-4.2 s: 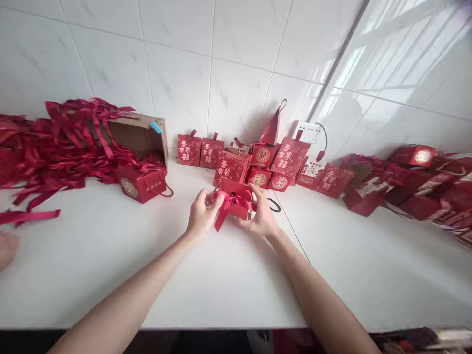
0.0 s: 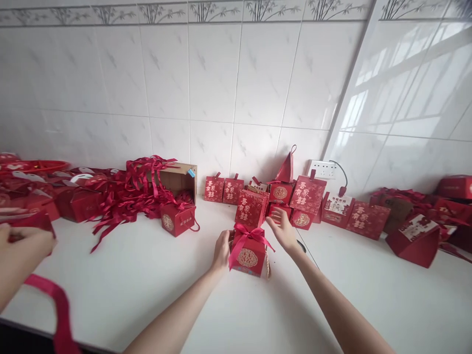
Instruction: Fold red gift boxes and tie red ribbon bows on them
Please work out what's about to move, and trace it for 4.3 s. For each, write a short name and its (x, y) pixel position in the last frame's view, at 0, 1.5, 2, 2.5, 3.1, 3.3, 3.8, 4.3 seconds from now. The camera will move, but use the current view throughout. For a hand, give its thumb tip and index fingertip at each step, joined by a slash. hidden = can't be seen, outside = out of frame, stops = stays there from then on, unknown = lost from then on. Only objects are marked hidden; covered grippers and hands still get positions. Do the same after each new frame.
red gift box with ribbon bow and gold rope handle: (248, 252) (252, 247) (252, 250) (255, 252) (252, 241) (251, 239) (256, 244) (259, 248)
red floral gift box with gold characters: (251, 208) outside outside outside stops
left hand: (234, 228)/(238, 230) (244, 226)/(240, 230) (244, 226)/(240, 229) (239, 226)/(241, 230) (246, 236)/(240, 223) (243, 235)/(237, 220) (248, 245)/(239, 224) (252, 254)/(244, 226)
right hand: (269, 216)/(273, 208) outside unknown

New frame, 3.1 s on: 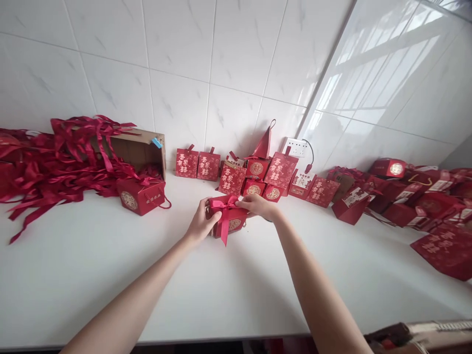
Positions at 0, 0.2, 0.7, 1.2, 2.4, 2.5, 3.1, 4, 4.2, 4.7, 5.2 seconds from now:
left hand: (222, 212)/(215, 199) (218, 211)/(212, 196) (223, 220)/(214, 200) (227, 228)/(220, 202) (223, 212)/(215, 212) (220, 209)/(215, 215) (218, 208)/(214, 217) (219, 208)/(214, 215) stops
right hand: (233, 205)/(242, 209) (235, 206)/(243, 215) (247, 227)/(253, 238) unknown

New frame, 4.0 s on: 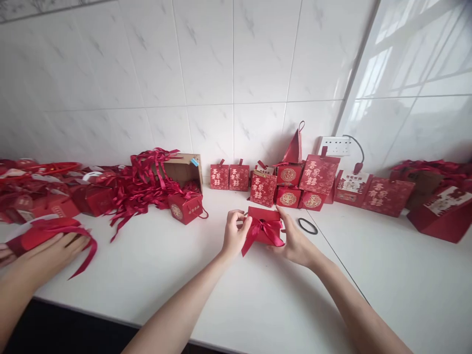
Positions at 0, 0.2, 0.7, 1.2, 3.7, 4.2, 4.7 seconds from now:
left hand: (249, 217)/(245, 223) (250, 219)/(246, 223) (249, 220)/(246, 224) (247, 218)/(247, 222) (387, 193)/(396, 168) (244, 213)/(241, 213) (264, 248)/(269, 251)

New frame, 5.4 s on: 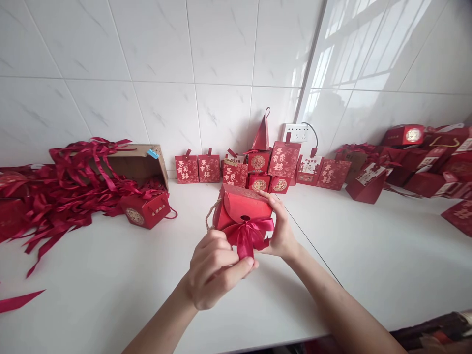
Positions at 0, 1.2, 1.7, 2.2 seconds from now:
red gift box with ribbon bow and gold rope handle: (245, 218) (250, 175) (405, 256) outside
left hand: (247, 257)/(253, 259) (207, 210)/(203, 215) (233, 222)/(227, 228) outside
right hand: (244, 246)/(270, 199) (267, 172)/(252, 179) unknown

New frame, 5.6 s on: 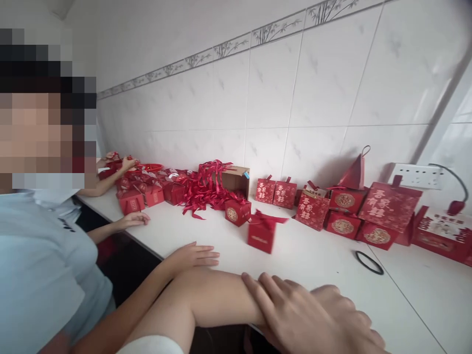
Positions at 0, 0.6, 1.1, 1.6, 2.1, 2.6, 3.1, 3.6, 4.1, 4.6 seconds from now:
small red gift box with gold lettering: (261, 234) (261, 234) (261, 234) (261, 234) (261, 234) (310, 233) (310, 219) (319, 233) stops
red satin ribbon: (264, 218) (264, 218) (264, 218) (264, 218) (264, 218) (313, 220) (309, 218) (318, 232) stops
left hand: (200, 238)/(217, 252) (202, 248)/(215, 253) unknown
right hand: (259, 307)/(242, 276) outside/(210, 295) (306, 351)/(282, 316) outside/(313, 353) (356, 340)/(346, 334) (312, 242)/(316, 224) (317, 242)/(319, 224) (332, 232)/(326, 237) stops

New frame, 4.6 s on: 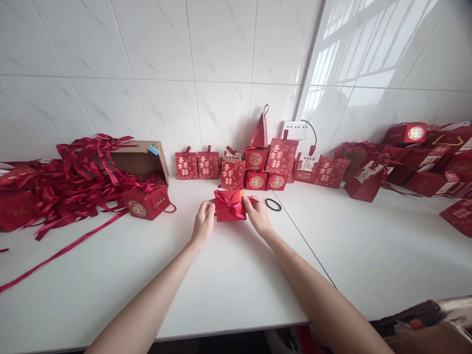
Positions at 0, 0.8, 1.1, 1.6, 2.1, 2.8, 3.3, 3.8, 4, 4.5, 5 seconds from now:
small red gift box with gold lettering: (229, 206) (230, 206) (230, 206) (223, 201) (223, 201) (223, 201) (236, 242) (238, 243) (239, 243) (238, 245) (240, 247)
red satin ribbon: (229, 205) (230, 204) (230, 205) (225, 192) (223, 176) (239, 236) stops
left hand: (214, 204)/(214, 211) (214, 205)/(216, 209) (215, 205)/(216, 211) (157, 198)/(158, 200) (208, 130)/(210, 136) (218, 198)/(212, 203) (234, 229)/(231, 233) (233, 223)/(233, 228) stops
right hand: (244, 196)/(242, 203) (244, 196)/(242, 204) (243, 196)/(242, 205) (285, 185)/(283, 188) (262, 121)/(232, 140) (244, 206)/(246, 217) (242, 223)/(241, 231) (243, 227)/(244, 231) (244, 225)/(243, 227) (245, 226)/(241, 227) (239, 231)/(242, 231)

